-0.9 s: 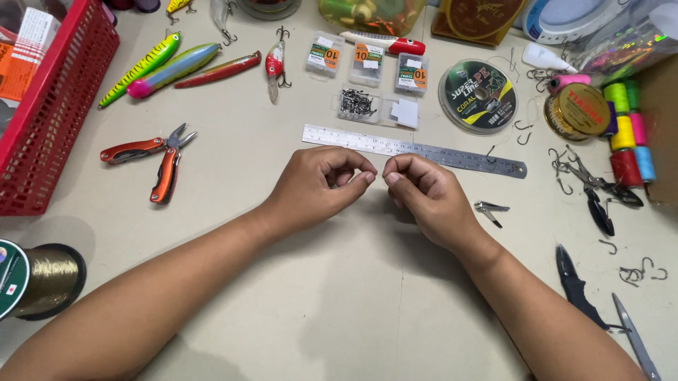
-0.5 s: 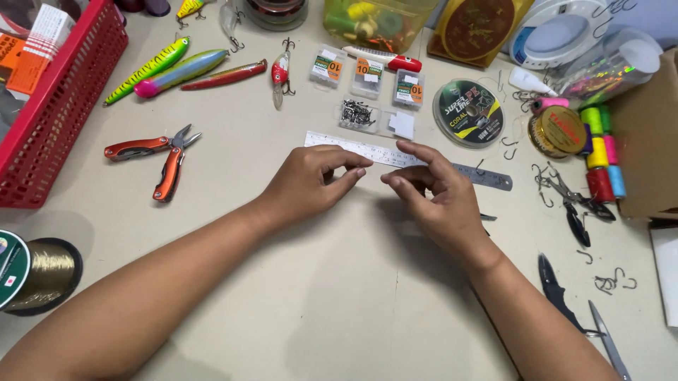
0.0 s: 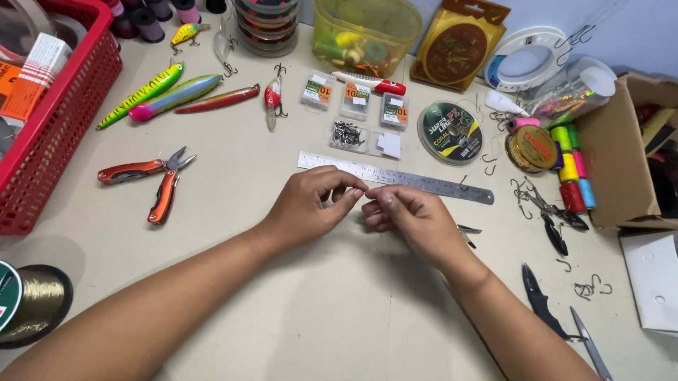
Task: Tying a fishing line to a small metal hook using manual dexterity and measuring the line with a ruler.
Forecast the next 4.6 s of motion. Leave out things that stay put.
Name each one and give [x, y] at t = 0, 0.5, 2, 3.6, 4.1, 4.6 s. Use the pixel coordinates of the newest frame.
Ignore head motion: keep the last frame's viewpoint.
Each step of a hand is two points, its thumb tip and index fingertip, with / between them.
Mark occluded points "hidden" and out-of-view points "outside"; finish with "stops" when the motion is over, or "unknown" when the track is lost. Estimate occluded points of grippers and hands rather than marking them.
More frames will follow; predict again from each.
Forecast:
thin fishing line with small hook: [367, 193] [365, 177] [388, 185] [388, 186] [370, 180] [367, 175]
left hand: [358, 190]/[364, 187] [333, 164]/[342, 159] [371, 188]/[372, 189] [367, 185]/[372, 182] [362, 179]/[361, 182] [359, 175]/[358, 177]
right hand: [384, 195]/[365, 194] [396, 194]/[387, 193] [404, 188]/[400, 181] [402, 195]/[398, 185] [399, 288]/[401, 275] [574, 332]/[558, 338]

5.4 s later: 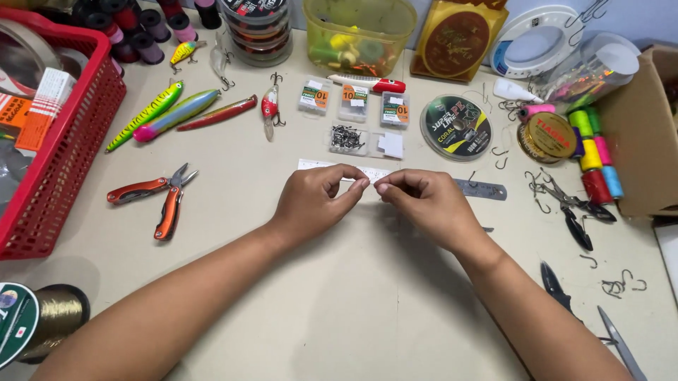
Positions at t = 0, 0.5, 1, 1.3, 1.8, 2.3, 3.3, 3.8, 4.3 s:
thin fishing line with small hook: [372, 183] [364, 174] [369, 190] [371, 194] [373, 194] [379, 180] [389, 188] [364, 188] [366, 184]
left hand: [359, 182]/[361, 179] [340, 153]/[345, 166] [361, 181]/[367, 180] [366, 197]/[371, 197] [365, 195]/[368, 201] [357, 176]/[361, 180] [358, 187]/[363, 189] [358, 184]/[370, 182] [360, 185]/[364, 188]
right hand: [382, 193]/[374, 192] [389, 181]/[388, 177] [374, 197]/[368, 196] [376, 191]/[375, 190] [375, 194]/[373, 192] [408, 172]/[401, 171] [419, 195]/[415, 195] [362, 194]/[355, 160] [373, 187]/[363, 168]

